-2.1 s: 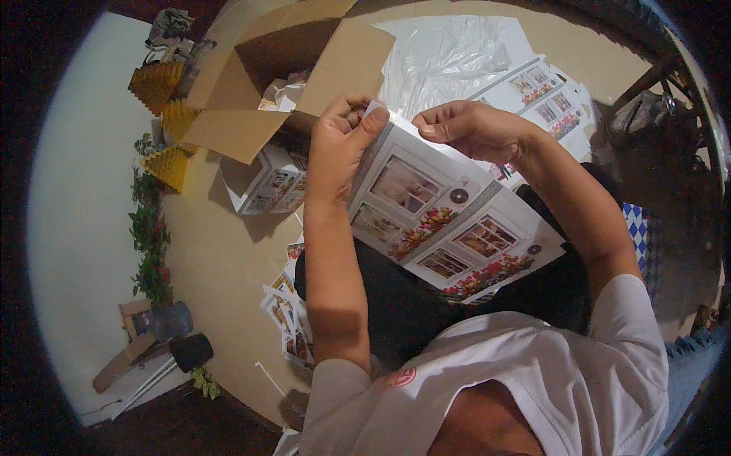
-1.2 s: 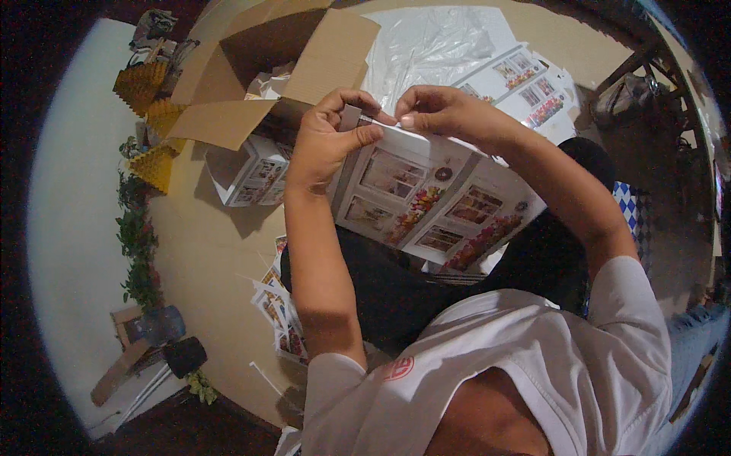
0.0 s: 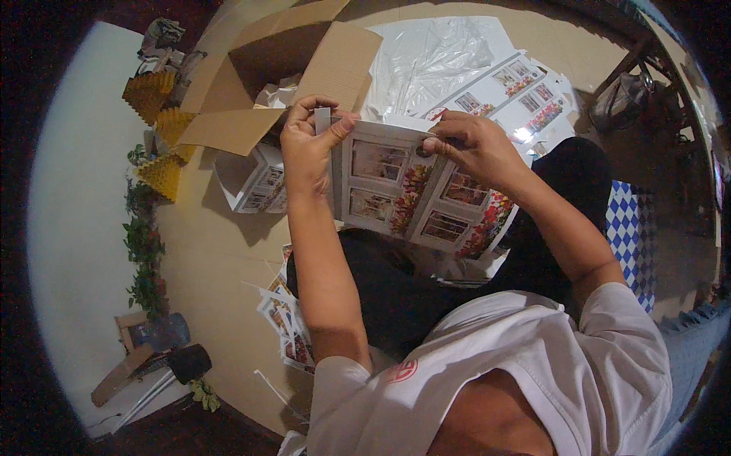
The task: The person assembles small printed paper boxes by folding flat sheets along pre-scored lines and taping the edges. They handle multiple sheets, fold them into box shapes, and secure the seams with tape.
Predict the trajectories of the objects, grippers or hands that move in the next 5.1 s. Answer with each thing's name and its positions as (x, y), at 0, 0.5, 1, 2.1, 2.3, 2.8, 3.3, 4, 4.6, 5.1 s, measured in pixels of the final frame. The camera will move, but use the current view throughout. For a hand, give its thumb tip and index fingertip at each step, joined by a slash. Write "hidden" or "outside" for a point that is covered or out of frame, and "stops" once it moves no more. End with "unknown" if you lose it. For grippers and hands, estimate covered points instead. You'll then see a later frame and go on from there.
printed paper box sheet with windows and flowers: (420, 194) (427, 195) (417, 191) (423, 194) (430, 199) (457, 117) (454, 203) (439, 170) (427, 161) (446, 116)
left hand: (354, 119)/(335, 102) (390, 143)/(386, 135) (376, 139)/(367, 137) (318, 161)/(318, 137) (313, 156)/(316, 145) (328, 123)/(345, 123) (389, 187)/(385, 170) (383, 168)/(380, 164) (384, 138)/(377, 133) (372, 120)/(373, 117)
right hand: (429, 150)/(434, 141) (428, 153)/(427, 137) (471, 145)/(473, 137) (538, 152)/(538, 152) (545, 154)/(543, 154) unknown

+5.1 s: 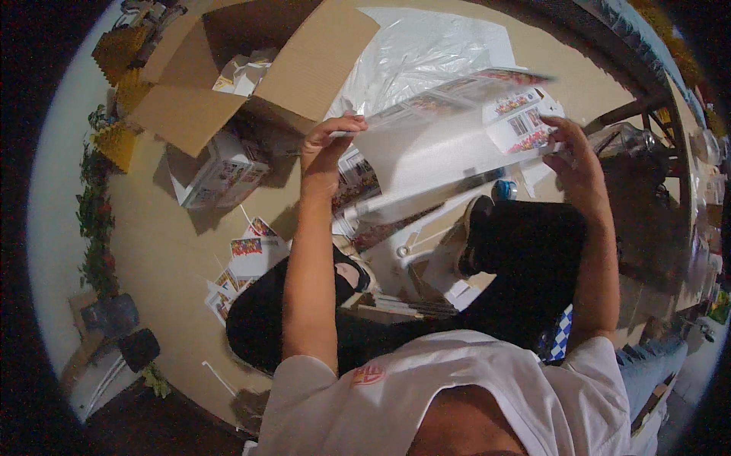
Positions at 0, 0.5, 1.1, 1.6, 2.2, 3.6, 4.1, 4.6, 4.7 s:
printed paper box sheet with windows and flowers: (440, 148) (440, 212) (422, 216) (427, 247) (426, 245) (443, 214) (445, 217) (443, 210) (445, 210)
left hand: (350, 135)/(351, 131) (340, 223)/(337, 217) (334, 243)/(332, 236) (450, 190)/(465, 135) (453, 164)/(444, 155) (388, 136)/(378, 128) (374, 168)/(354, 158) (370, 169)/(355, 158) (379, 168)/(363, 155)
right hand: (547, 162)/(547, 123) (527, 176)/(519, 152) (496, 174)/(490, 159) (489, 198)/(479, 189) (465, 177)/(448, 115) (452, 187)/(443, 162) (466, 186)/(458, 172) (454, 183)/(447, 170) (456, 182)/(449, 171)

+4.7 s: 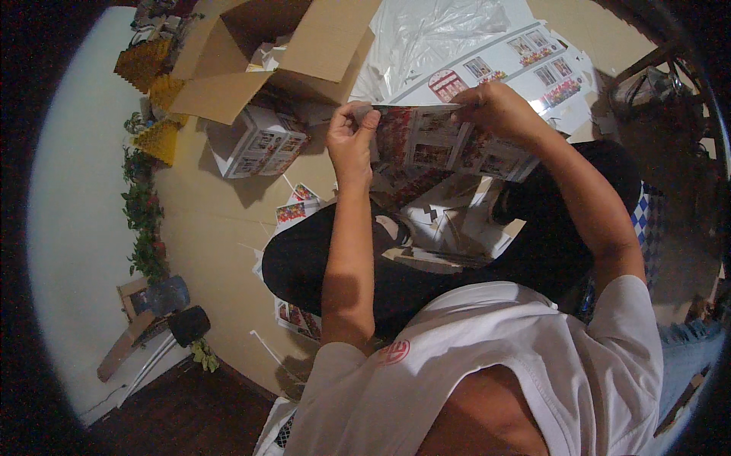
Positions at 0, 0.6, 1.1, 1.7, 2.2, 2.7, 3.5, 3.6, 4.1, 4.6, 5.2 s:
printed paper box sheet with windows and flowers: (451, 146) (441, 140) (437, 141) (431, 144) (439, 146) (439, 151) stops
left hand: (379, 111)/(364, 102) (348, 120)/(337, 117) (363, 117)/(343, 104) (413, 121)/(405, 114) (392, 126)/(388, 115) (404, 124)/(399, 116) (414, 124)/(410, 114) (415, 123)/(409, 114) (416, 124)/(405, 118) stops
right hand: (459, 118)/(452, 109) (492, 108)/(487, 99) (499, 100)/(497, 95) (489, 95)/(486, 79) (484, 84)/(488, 84) (477, 85)/(480, 84) (478, 82)/(476, 81) (478, 82)/(476, 82) (479, 79)/(473, 83) (483, 76)/(473, 79) (483, 72)/(476, 70)

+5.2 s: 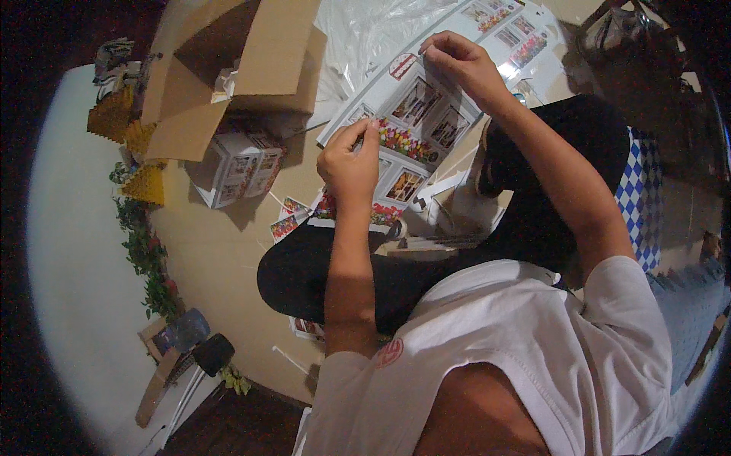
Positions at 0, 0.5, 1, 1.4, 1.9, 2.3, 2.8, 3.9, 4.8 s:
printed paper box sheet with windows and flowers: (405, 148) (409, 144) (392, 149) (402, 145) (405, 143) (409, 147) (408, 162) (424, 157) (397, 128)
left hand: (374, 126)/(365, 121) (376, 129)/(372, 124) (362, 134)/(359, 128) (390, 131)/(384, 123) (387, 136)/(383, 131) (398, 141)/(393, 136) (425, 117)/(406, 85) (361, 106)/(360, 104) (308, 149)/(313, 141)
right hand: (429, 53)/(423, 52) (452, 65)/(448, 58) (437, 86)/(434, 81) (430, 88)/(435, 69) (438, 97)/(434, 87) (434, 97)/(433, 87) (435, 94)/(437, 90) (385, 88)/(376, 63) (466, 35)/(465, 21)

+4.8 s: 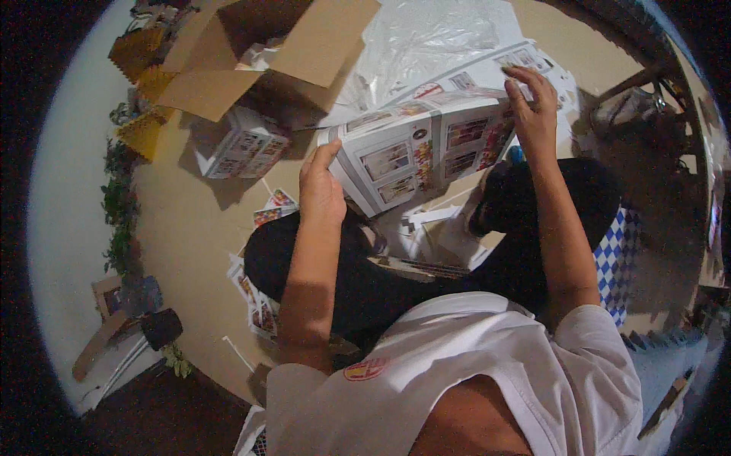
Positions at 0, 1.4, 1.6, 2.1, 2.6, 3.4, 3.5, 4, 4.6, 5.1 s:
left hand: (336, 143)/(341, 138) (377, 182)/(384, 180) (374, 181)/(381, 178) (373, 182)/(378, 180) (376, 184)/(382, 181) (382, 189)/(382, 188) (382, 189)/(380, 188) (382, 189)/(379, 190) stops
right hand: (508, 86)/(510, 73) (395, 174)/(386, 167) (394, 175)/(386, 168) (411, 152)/(408, 138) (484, 102)/(500, 102) (478, 99)/(482, 104) stops

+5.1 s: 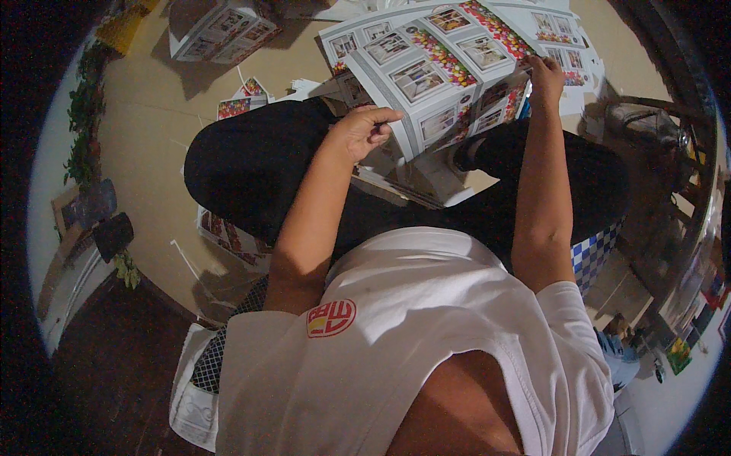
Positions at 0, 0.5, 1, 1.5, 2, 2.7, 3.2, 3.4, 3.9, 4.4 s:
printed paper box sheet with windows and flowers: (445, 82) (443, 80) (441, 87) (419, 62) (420, 61) (419, 62) (448, 75) (453, 74) (447, 63) (439, 57)
left hand: (399, 114)/(391, 115) (389, 115)/(382, 117) (366, 104)/(360, 107) (349, 106)/(340, 106) (357, 109)/(350, 108) (356, 110)/(353, 110) (380, 107)/(369, 113) (393, 110)/(382, 113) (406, 108)/(402, 111) (410, 109)/(405, 114)
right hand: (532, 57)/(532, 61) (565, 59)/(571, 54) (551, 166)/(550, 162) (515, 139)/(520, 134) (511, 123)/(513, 124) (507, 128)/(504, 132) (554, 136)/(553, 136) (628, 135)/(628, 127) (416, 114)/(426, 87) (416, 113)/(437, 83)

